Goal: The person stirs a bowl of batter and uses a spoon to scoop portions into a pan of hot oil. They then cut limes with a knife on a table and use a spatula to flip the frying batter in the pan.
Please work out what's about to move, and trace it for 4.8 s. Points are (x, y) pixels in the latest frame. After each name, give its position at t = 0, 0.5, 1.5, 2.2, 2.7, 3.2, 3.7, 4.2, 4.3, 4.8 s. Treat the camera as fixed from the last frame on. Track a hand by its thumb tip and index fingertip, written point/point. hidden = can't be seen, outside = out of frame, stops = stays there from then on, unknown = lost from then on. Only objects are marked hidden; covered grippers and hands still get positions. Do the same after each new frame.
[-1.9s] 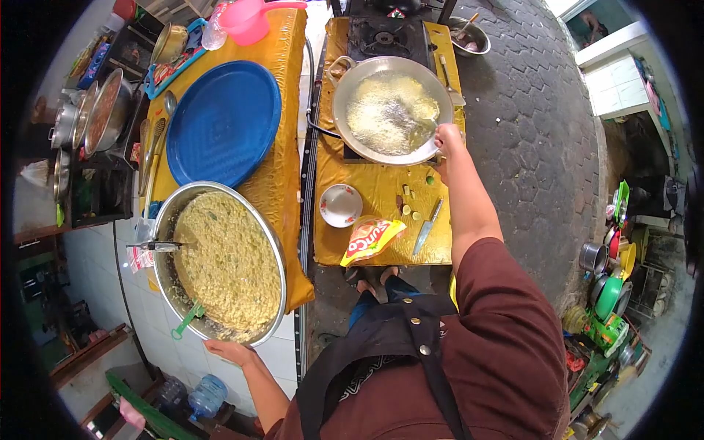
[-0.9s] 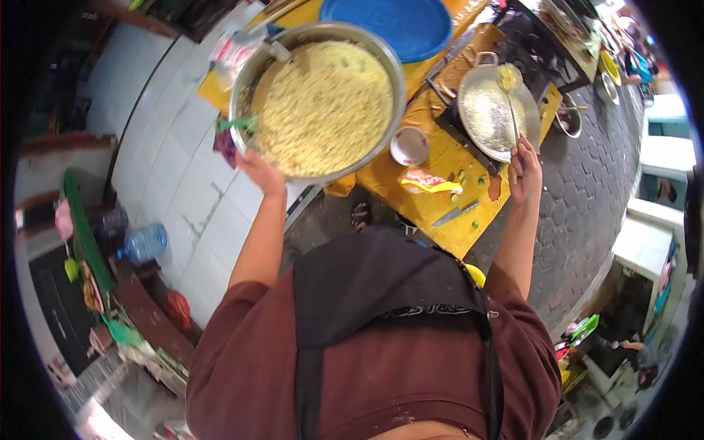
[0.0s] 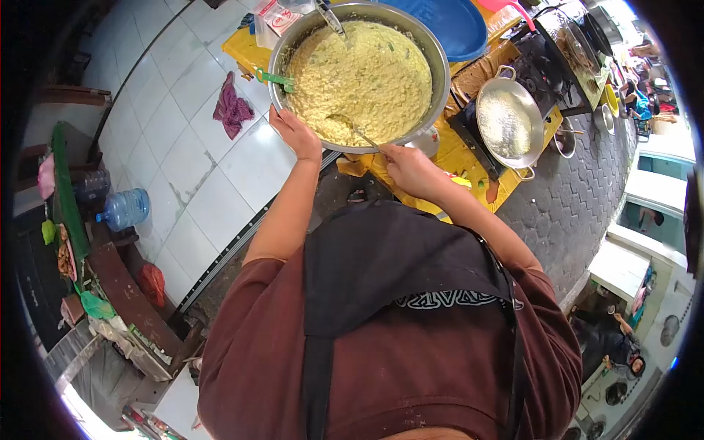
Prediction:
long metal spoon: (361, 134) (367, 143) (529, 155) (514, 159) (506, 148) (512, 150) (519, 153) (525, 156) (521, 160) (432, 94)
left hand: (286, 111)/(278, 103) (284, 114)/(278, 105) (283, 115)/(279, 116) (284, 113)/(276, 117) (280, 114)/(272, 118) (281, 115)/(272, 118) (282, 114)/(275, 118) (281, 113)/(274, 114) (281, 113)/(278, 113) (285, 112)/(290, 115)
right hand: (395, 164)/(386, 152) (404, 158)/(391, 150) (540, 177)/(538, 170) (514, 186)/(526, 176) (518, 158)/(517, 160) (516, 170)/(517, 172) (520, 185)/(529, 171) (514, 188)/(531, 177) (515, 185)/(529, 176) (469, 160)/(472, 141)

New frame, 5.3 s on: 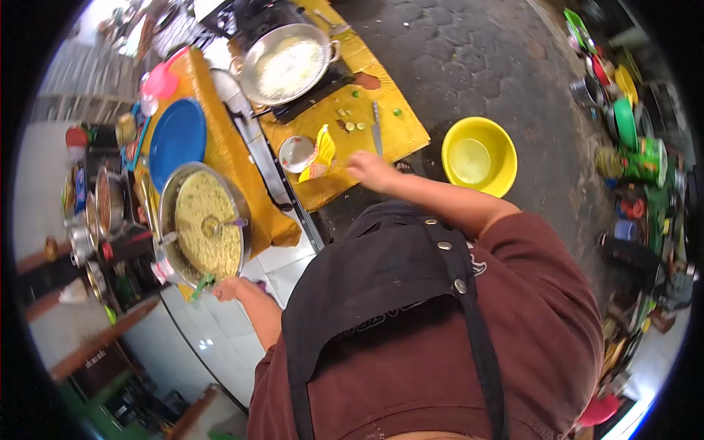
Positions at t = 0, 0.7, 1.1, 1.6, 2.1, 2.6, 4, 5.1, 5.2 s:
kitchen knife: (376, 128) (376, 128) (376, 128) (376, 128) (376, 128) (376, 128) (378, 134) (361, 44) (362, 45)
left hand: (213, 292)/(218, 291) (275, 252)/(281, 254) (364, 150)/(364, 156) (382, 165)/(390, 167) (399, 55)/(399, 62) (385, 108)/(389, 112) (427, 44)/(425, 44) (405, 31)/(402, 33) (405, 32)/(402, 33)
right hand: (351, 171)/(351, 167) (526, 231)/(525, 233) (557, 164)/(561, 165) (516, 16)/(520, 21) outside outside (380, 120)/(375, 125) (365, 42)/(363, 42) (366, 43)/(364, 44)

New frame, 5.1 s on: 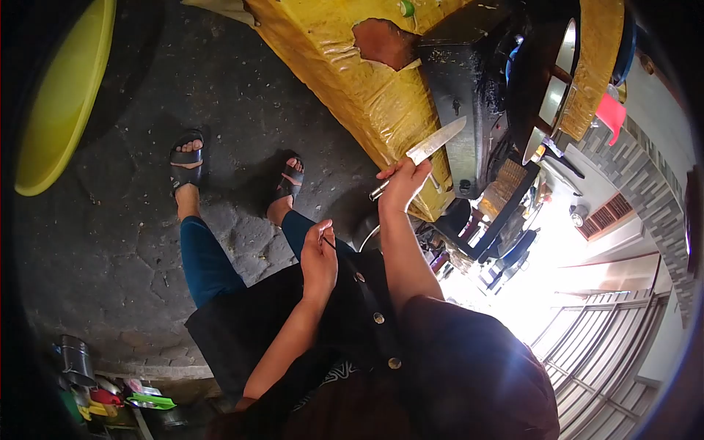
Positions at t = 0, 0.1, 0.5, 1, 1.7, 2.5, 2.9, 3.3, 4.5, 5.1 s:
kitchen knife: (421, 153) (420, 150) (414, 147) (405, 140) (399, 135) (410, 139) (409, 142) (406, 91) (397, 24) (397, 24)
metal spatula: hidden hidden hidden hidden hidden hidden hidden hidden (451, 229) (574, 188)
left hand: (327, 232)/(330, 223) (329, 231)/(331, 222) (332, 230)/(334, 223) (331, 229)/(331, 222) (329, 232)/(330, 225) (332, 237)/(332, 229) (333, 237)/(332, 230) (332, 236)/(333, 227) (261, 232)/(260, 229) unknown
right hand: (411, 159)/(414, 157) (406, 158)/(410, 156) (400, 154)/(406, 152) (392, 143)/(402, 138) (387, 134)/(396, 132) (395, 145)/(405, 143) (394, 147)/(403, 145) (395, 107)/(415, 96) (459, 256)/(465, 249) (568, 233)/(567, 221)

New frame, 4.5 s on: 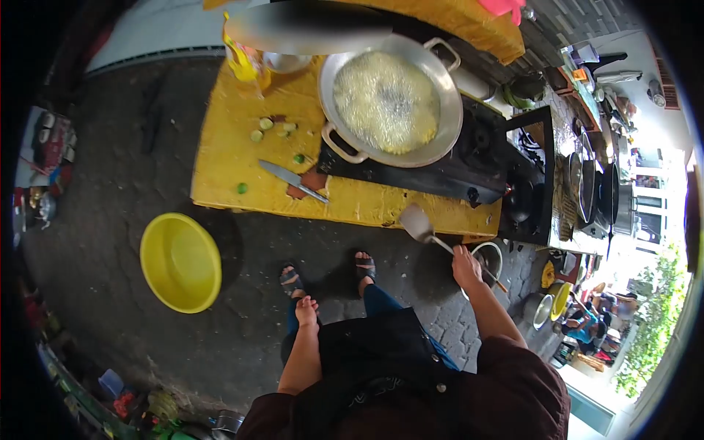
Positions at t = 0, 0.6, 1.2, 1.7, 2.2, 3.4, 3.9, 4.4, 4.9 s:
metal spatula: (442, 244) (454, 142) (408, 96) (407, 98) (409, 98) (421, 41) (423, 42) (435, 26) (423, 46)
left hand: (309, 297)/(311, 296) (188, 340)/(189, 339) (243, 351)/(243, 349) (254, 346)/(251, 341) (256, 342)/(254, 339) (271, 355)/(272, 354) (265, 343)/(265, 343) stops
right hand: (457, 261)/(458, 252) (465, 184)/(468, 172) (430, 126)/(424, 118) (426, 127)/(419, 118) (429, 123)/(419, 109) (455, 47)/(444, 45) (454, 45)/(445, 46) (464, 34)/(456, 33) (452, 44)/(438, 43)

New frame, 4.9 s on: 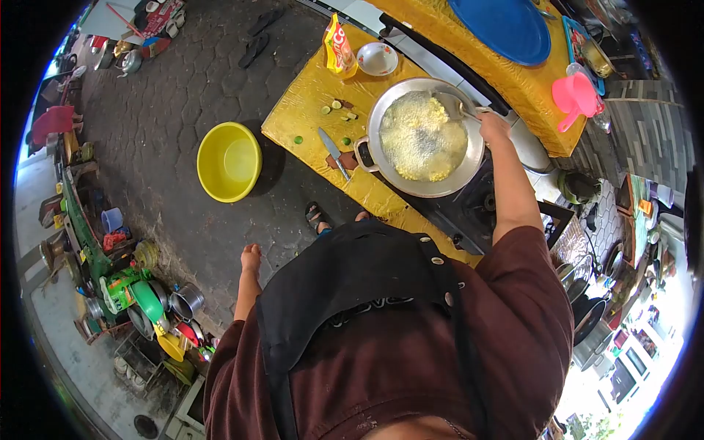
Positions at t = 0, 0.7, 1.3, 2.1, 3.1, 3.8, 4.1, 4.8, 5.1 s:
metal spatula: (464, 112) (467, 117) (438, 155) (428, 141) (443, 129) (451, 135) (430, 141) (427, 137) (424, 139)
left hand: (257, 245)/(259, 245) (257, 239)/(258, 240) (232, 206)/(234, 207) (204, 185)/(205, 185) (207, 182)/(210, 184) (213, 194)/(215, 195) (205, 188)/(207, 188) stops
right hand: (487, 122)/(479, 115) (484, 137)/(481, 131) (441, 174)/(442, 174) (428, 157)/(429, 151) (444, 147)/(449, 146) (457, 147)/(463, 144) (435, 160)/(439, 155) (436, 151)/(436, 147) (428, 155)/(429, 151)

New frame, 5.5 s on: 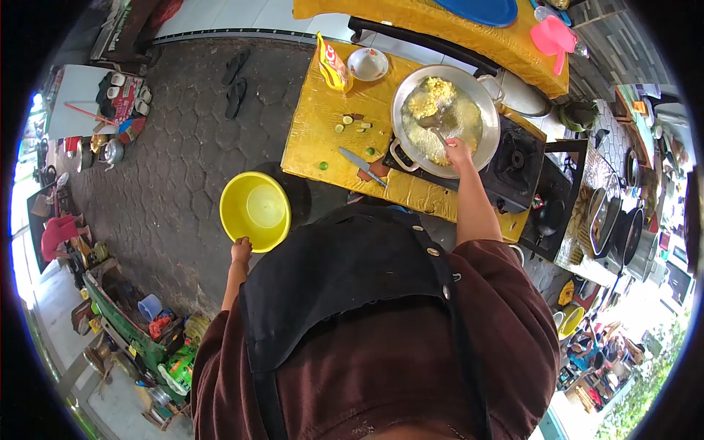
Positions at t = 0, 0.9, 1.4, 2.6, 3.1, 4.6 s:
metal spatula: (438, 133) (441, 116) (444, 114) (493, 128) (502, 116) (504, 121)
left hand: (249, 237)/(250, 236) (257, 236)/(258, 236) (255, 240)/(257, 239) (265, 239)/(265, 239) (297, 244)/(298, 244) (334, 270)/(334, 268)
right hand: (446, 146)/(447, 142) (455, 138)/(455, 131) (457, 137)/(455, 128) (502, 140)/(502, 140) (509, 124)/(508, 124) (514, 124)/(511, 122)

